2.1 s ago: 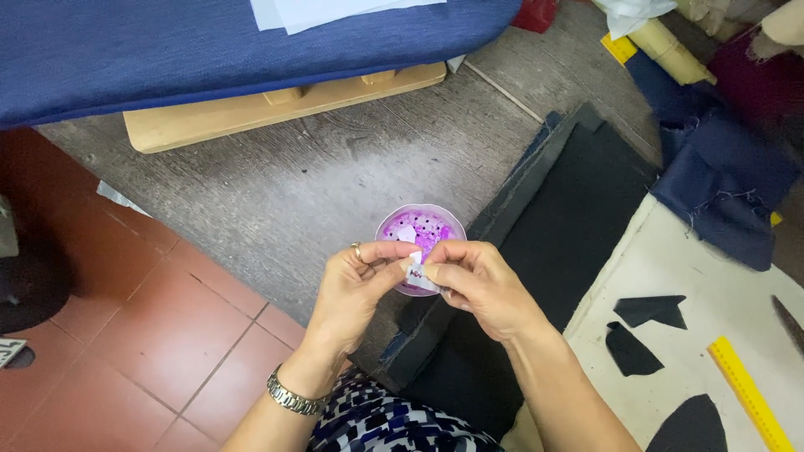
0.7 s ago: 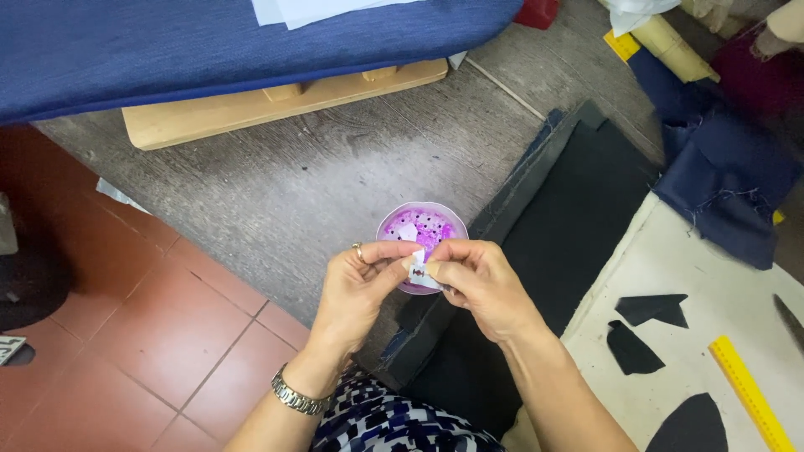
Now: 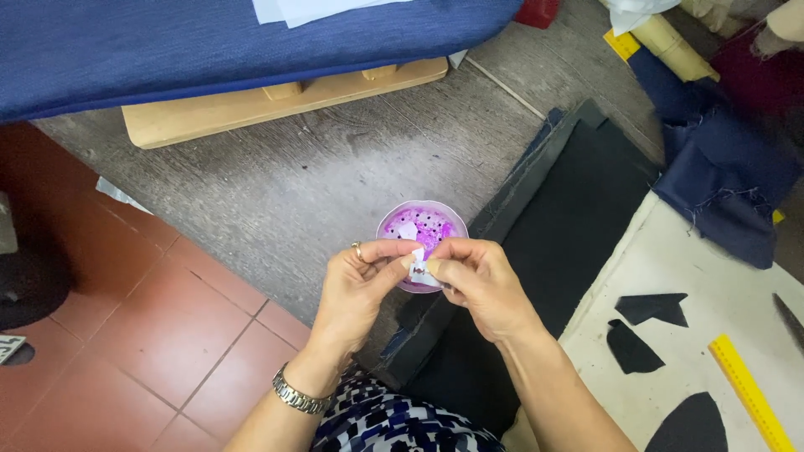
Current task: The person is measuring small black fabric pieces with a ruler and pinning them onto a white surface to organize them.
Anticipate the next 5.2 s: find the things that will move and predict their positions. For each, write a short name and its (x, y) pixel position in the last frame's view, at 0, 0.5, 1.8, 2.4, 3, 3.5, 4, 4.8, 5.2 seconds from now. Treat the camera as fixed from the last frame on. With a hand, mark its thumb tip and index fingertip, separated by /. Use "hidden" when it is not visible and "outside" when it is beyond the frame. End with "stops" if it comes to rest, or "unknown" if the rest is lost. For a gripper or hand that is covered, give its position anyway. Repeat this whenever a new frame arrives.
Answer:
razor blade: (423, 271) (427, 267) (425, 268) (427, 267) (427, 266) (437, 250) (444, 238) (428, 239) (428, 242)
left hand: (416, 260)/(419, 243) (418, 263)/(423, 247) (417, 262)/(421, 247) (417, 265)/(422, 249) (416, 265)/(419, 250) (406, 259)/(416, 243) (411, 252)/(418, 240) (407, 244)/(413, 234) (409, 242)/(414, 233)
right hand: (428, 268)/(422, 271) (430, 261)/(423, 263) (429, 266)/(421, 269) (431, 262)/(425, 265) (432, 265)/(425, 267) (442, 254)/(441, 259) (450, 233)/(449, 233) (430, 248)/(431, 238) (430, 251)/(429, 244)

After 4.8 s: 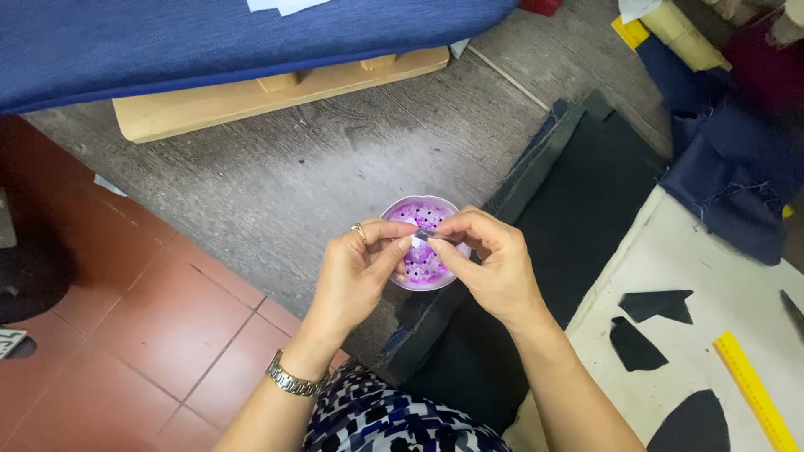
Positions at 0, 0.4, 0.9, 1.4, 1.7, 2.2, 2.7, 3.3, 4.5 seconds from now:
razor blade: (430, 236) (429, 239) (429, 239) (426, 242) (425, 242) (431, 238) (424, 244) (426, 252) hidden
left hand: (408, 240)/(414, 230) (409, 238)/(414, 229) (405, 240)/(414, 231) (406, 240)/(414, 230) (406, 240)/(413, 229) (408, 240)/(413, 230) (407, 240)/(412, 231) (407, 238)/(412, 229) (473, 286)/(472, 276)
right hand: (431, 245)/(432, 235) (431, 248)/(431, 241) (430, 248)/(430, 240) (431, 246)/(429, 243) (428, 247)/(428, 246) (434, 243)/(433, 240) (427, 247)/(428, 247) (423, 252)/(423, 253) (491, 295)/(482, 272)

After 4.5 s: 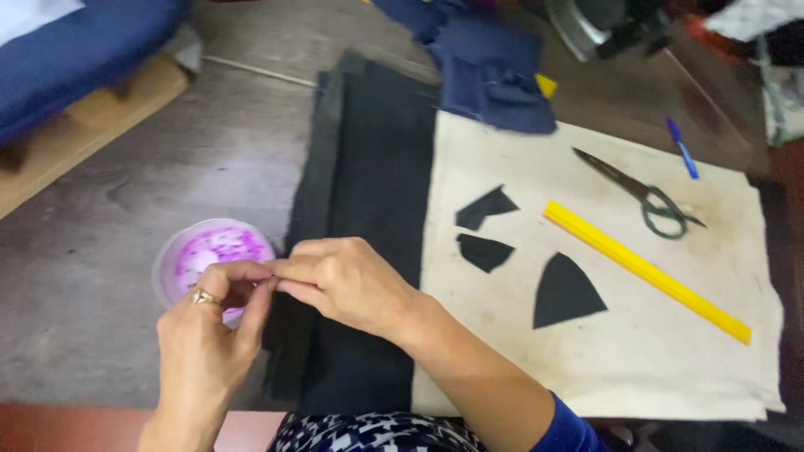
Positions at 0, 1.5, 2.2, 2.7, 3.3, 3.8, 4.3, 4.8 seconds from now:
white tailor's chalk: hidden (743, 298) (656, 291) (679, 293) stops
long yellow ruler: (646, 271) (731, 317) (633, 346) stops
left hand: (269, 286)/(262, 278) (638, 282)/(606, 274) (532, 337)/(532, 312) (538, 335)/(541, 320) stops
right hand: (277, 287)/(258, 270) (745, 299)/(744, 296) (660, 292)/(653, 291) (685, 295)/(678, 293) stops

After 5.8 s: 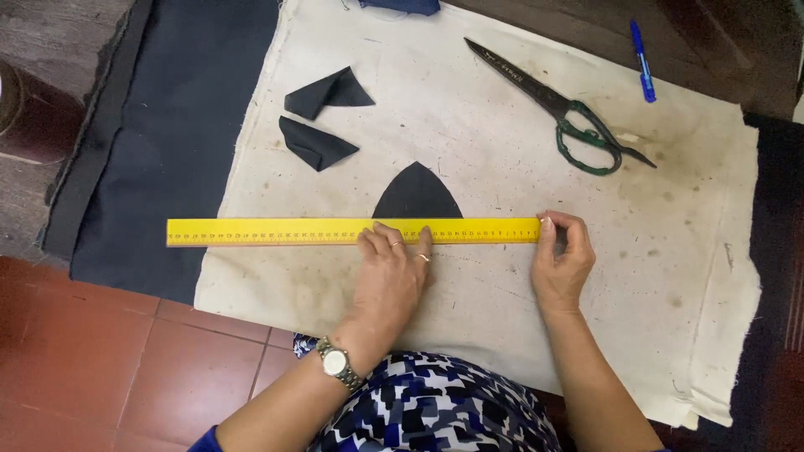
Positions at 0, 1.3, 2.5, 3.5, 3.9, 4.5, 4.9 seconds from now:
white tailor's chalk: (544, 220) (370, 217) (525, 203) (497, 193) (497, 193) (496, 193) (424, 187)
long yellow ruler: (362, 231) (362, 232) (361, 232) (328, 197) (324, 199) stops
left hand: (426, 275)/(421, 233) (442, 288)/(410, 257) (340, 247)/(340, 214) (345, 194)/(322, 191) (345, 198)/(324, 192) stops
right hand: (550, 220)/(545, 219) (376, 218)/(380, 215) (528, 207)/(530, 205) (498, 196)/(498, 192) (497, 196)/(499, 193) (497, 195)/(498, 193) (429, 191)/(431, 186)

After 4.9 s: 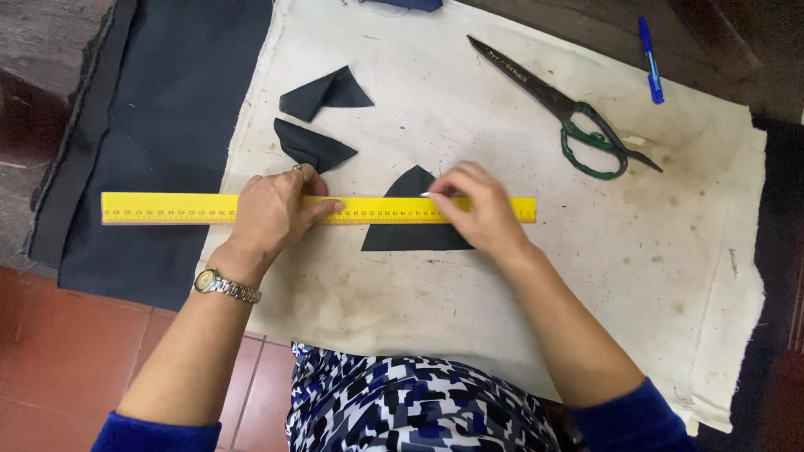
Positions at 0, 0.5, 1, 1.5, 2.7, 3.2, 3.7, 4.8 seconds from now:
white tailor's chalk: (426, 195) (385, 196) (388, 195) (472, 194) (490, 169) (490, 171) (425, 168) (464, 234)
long yellow ruler: (319, 210) (316, 210) (316, 210) (315, 210) (312, 180) (310, 179) (306, 180) (386, 222)
left hand: (341, 210)/(318, 202) (337, 208)/(319, 199) (337, 208)/(317, 200) (335, 208)/(317, 199) (327, 177)/(304, 168) (326, 177)/(303, 167) (325, 179)/(304, 169) (380, 215)/(368, 202)
right hand: (431, 199)/(432, 194) (391, 198)/(392, 196) (393, 194)/(391, 196) (481, 201)/(476, 200) (494, 177)/(497, 171) (496, 180)/(497, 175) (431, 169)/(426, 167) (469, 238)/(470, 232)

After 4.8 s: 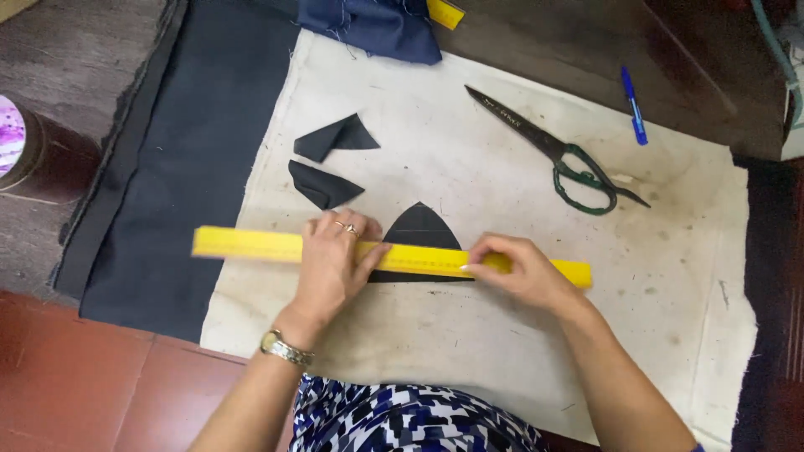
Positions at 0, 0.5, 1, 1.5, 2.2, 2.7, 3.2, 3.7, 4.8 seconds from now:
white tailor's chalk: (465, 267) (572, 231) (575, 231) (575, 228) (515, 243) (521, 237) (444, 212) (477, 202) (614, 227)
long yellow ruler: (392, 257) (538, 190) (543, 196) (539, 202) (536, 200) (536, 200) (536, 200) (536, 200) (531, 193)
black triangular fabric piece: (421, 239) (423, 249) (265, 252) (180, 240) stops
black folded fabric piece: (335, 137) (335, 137) (335, 137) (334, 134) (369, 195) (381, 187) (388, 237) (428, 205) (472, 219)
black folded fabric piece: (323, 187) (323, 187) (296, 196) (261, 195) stops
left hand: (386, 250)/(376, 238) (383, 258)/(367, 262) (224, 218)/(190, 218) (320, 182)/(316, 155) (324, 226)/(324, 222) (368, 216)/(380, 200) (393, 233)/(393, 217) (398, 219)/(403, 189) (435, 250)/(423, 252)
right hand: (469, 272)/(471, 266) (575, 231)/(582, 232) (578, 234)/(579, 233) (579, 230)/(580, 230) (521, 245)/(525, 243) (526, 241)/(526, 237) (450, 212)/(446, 208) (480, 202)/(481, 199) (618, 233)/(622, 235)

